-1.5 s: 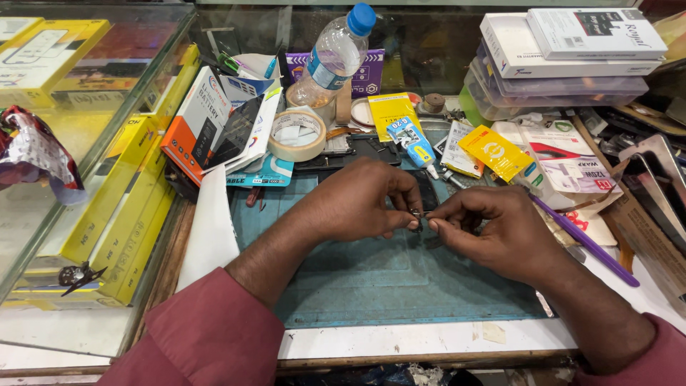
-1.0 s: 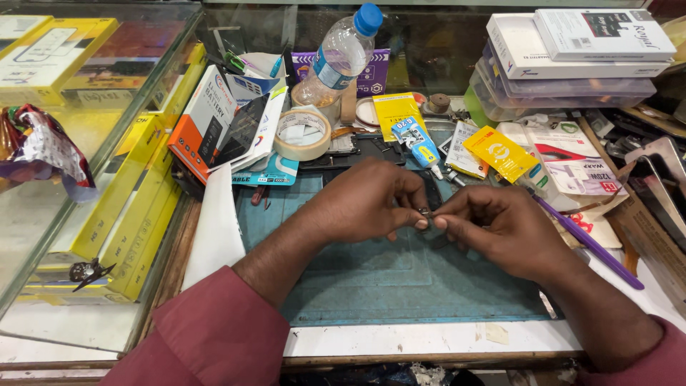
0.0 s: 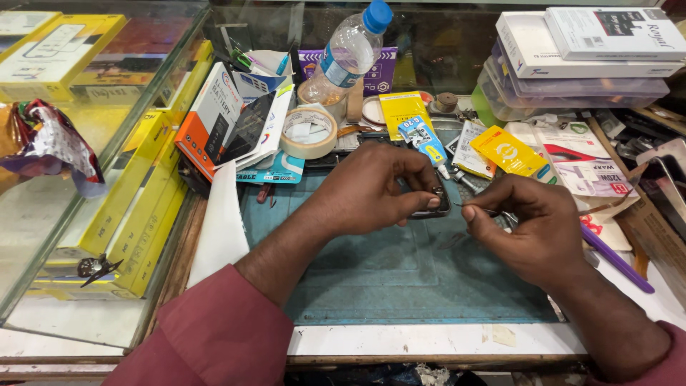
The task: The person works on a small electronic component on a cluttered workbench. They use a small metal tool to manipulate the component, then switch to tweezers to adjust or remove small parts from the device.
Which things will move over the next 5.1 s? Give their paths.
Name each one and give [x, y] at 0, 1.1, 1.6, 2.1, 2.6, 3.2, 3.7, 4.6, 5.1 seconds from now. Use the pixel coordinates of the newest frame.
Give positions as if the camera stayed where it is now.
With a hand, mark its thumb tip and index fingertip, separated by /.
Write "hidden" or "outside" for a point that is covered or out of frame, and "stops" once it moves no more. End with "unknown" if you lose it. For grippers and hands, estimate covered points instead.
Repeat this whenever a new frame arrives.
small metal blade: [460, 205] [447, 206] [449, 202] [444, 203] [444, 204] [454, 196] [448, 202] [443, 211] [452, 199]
right hand: [466, 214]/[473, 211] [455, 218]/[453, 215] [456, 215]/[456, 205] [452, 216]/[450, 206] [452, 217]/[451, 208] [464, 205]/[463, 197] [458, 213]/[457, 202] [453, 223]/[450, 216] [462, 209]/[458, 203]

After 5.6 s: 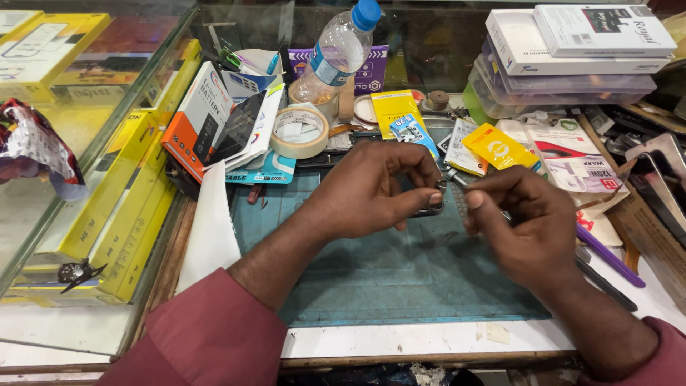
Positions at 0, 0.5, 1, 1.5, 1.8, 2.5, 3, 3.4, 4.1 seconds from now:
small circuit board: [441, 191] [433, 189] [423, 179] [415, 184] [407, 180] [406, 215] [402, 226] [409, 221] [424, 204]
small metal blade: [460, 194] [450, 190] [445, 196] [441, 201] [450, 196] hidden hidden hidden hidden
left hand: [435, 199]/[428, 190] [430, 196]/[429, 189] [414, 188]/[422, 186] [436, 206]/[429, 198] [429, 197]/[423, 191] [406, 223]/[405, 222] [408, 231]/[422, 225] [404, 216]/[419, 207] [416, 206]/[423, 207]
right hand: [476, 197]/[477, 193] [463, 202]/[460, 193] [455, 206]/[453, 196] [452, 210]/[453, 197] [461, 203]/[464, 197] [478, 231]/[486, 231] [464, 216]/[474, 213] [459, 214]/[464, 207] [453, 220]/[447, 202]

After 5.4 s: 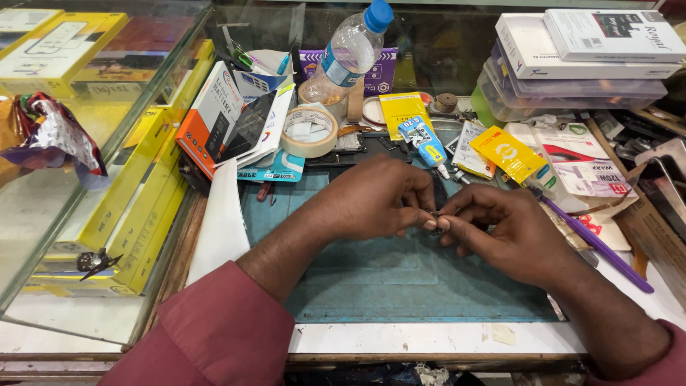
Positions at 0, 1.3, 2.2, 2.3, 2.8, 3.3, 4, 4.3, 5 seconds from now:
small circuit board: [434, 222] [424, 225] [419, 216] [418, 217] hidden hidden hidden hidden [422, 201]
left hand: [427, 225]/[423, 215] [436, 224]/[423, 210] [426, 218]/[421, 206] [427, 216]/[423, 203] [425, 192]/[424, 185] [424, 189]/[426, 181] [418, 209]/[428, 196] [422, 209]/[433, 193] [413, 215]/[433, 203]
right hand: [445, 227]/[441, 221] [448, 218]/[446, 216] [464, 243]/[460, 247] [469, 214]/[463, 213] [477, 190]/[461, 179] [499, 169]/[484, 148] [457, 226]/[437, 214] [471, 199]/[453, 187] [472, 199]/[452, 182]

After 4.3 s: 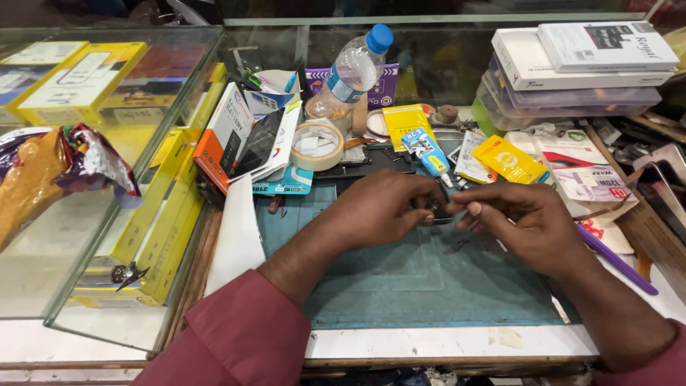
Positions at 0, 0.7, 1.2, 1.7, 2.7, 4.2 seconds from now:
small circuit board: hidden [426, 210] [430, 217] [425, 214] [431, 217] [419, 241]
left hand: [427, 218]/[437, 203] [418, 223]/[437, 212] [421, 224]/[434, 206] [428, 223]/[437, 194] [416, 231]/[428, 209] [409, 251]/[418, 239]
right hand: [473, 208]/[456, 196] [474, 208]/[455, 192] [466, 211]/[451, 199] [458, 220]/[445, 212] [461, 214]/[450, 205] [441, 244]/[442, 236]

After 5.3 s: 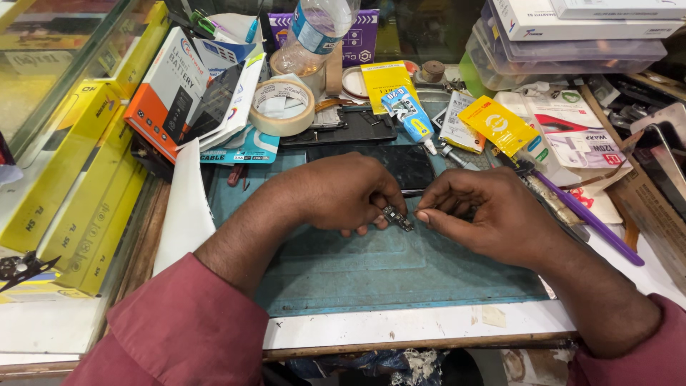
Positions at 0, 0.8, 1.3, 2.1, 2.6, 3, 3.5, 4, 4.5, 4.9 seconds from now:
small circuit board: [398, 219] [394, 224] [393, 228] stops
left hand: [375, 212]/[398, 216] [376, 222]/[393, 216] [380, 227]/[394, 216] [381, 231]/[388, 220] stops
right hand: [425, 220]/[427, 211] [424, 240]/[422, 230] [419, 246]/[421, 237] [415, 246]/[420, 238] stops

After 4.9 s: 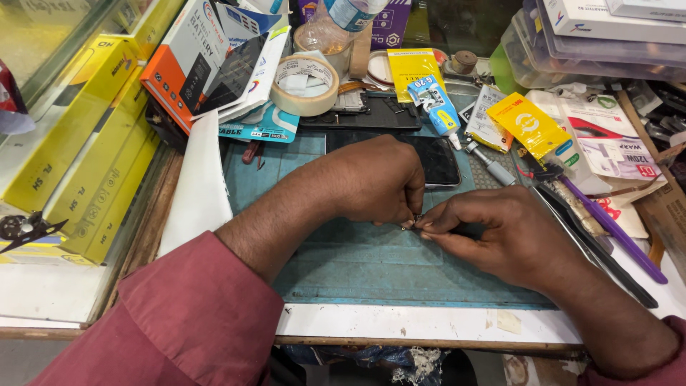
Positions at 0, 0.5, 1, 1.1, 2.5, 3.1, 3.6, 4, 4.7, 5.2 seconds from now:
small circuit board: [411, 223] [411, 224] [412, 224] [410, 224] [417, 220] [418, 227] [418, 228] [423, 227] stops
right hand: [436, 244]/[438, 236] [434, 243]/[437, 233] [434, 243]/[438, 234] [435, 244]/[438, 234] [382, 374]/[353, 348] outside/[330, 334] [399, 327]/[350, 278] [548, 315]/[435, 271] outside/[654, 318] outside

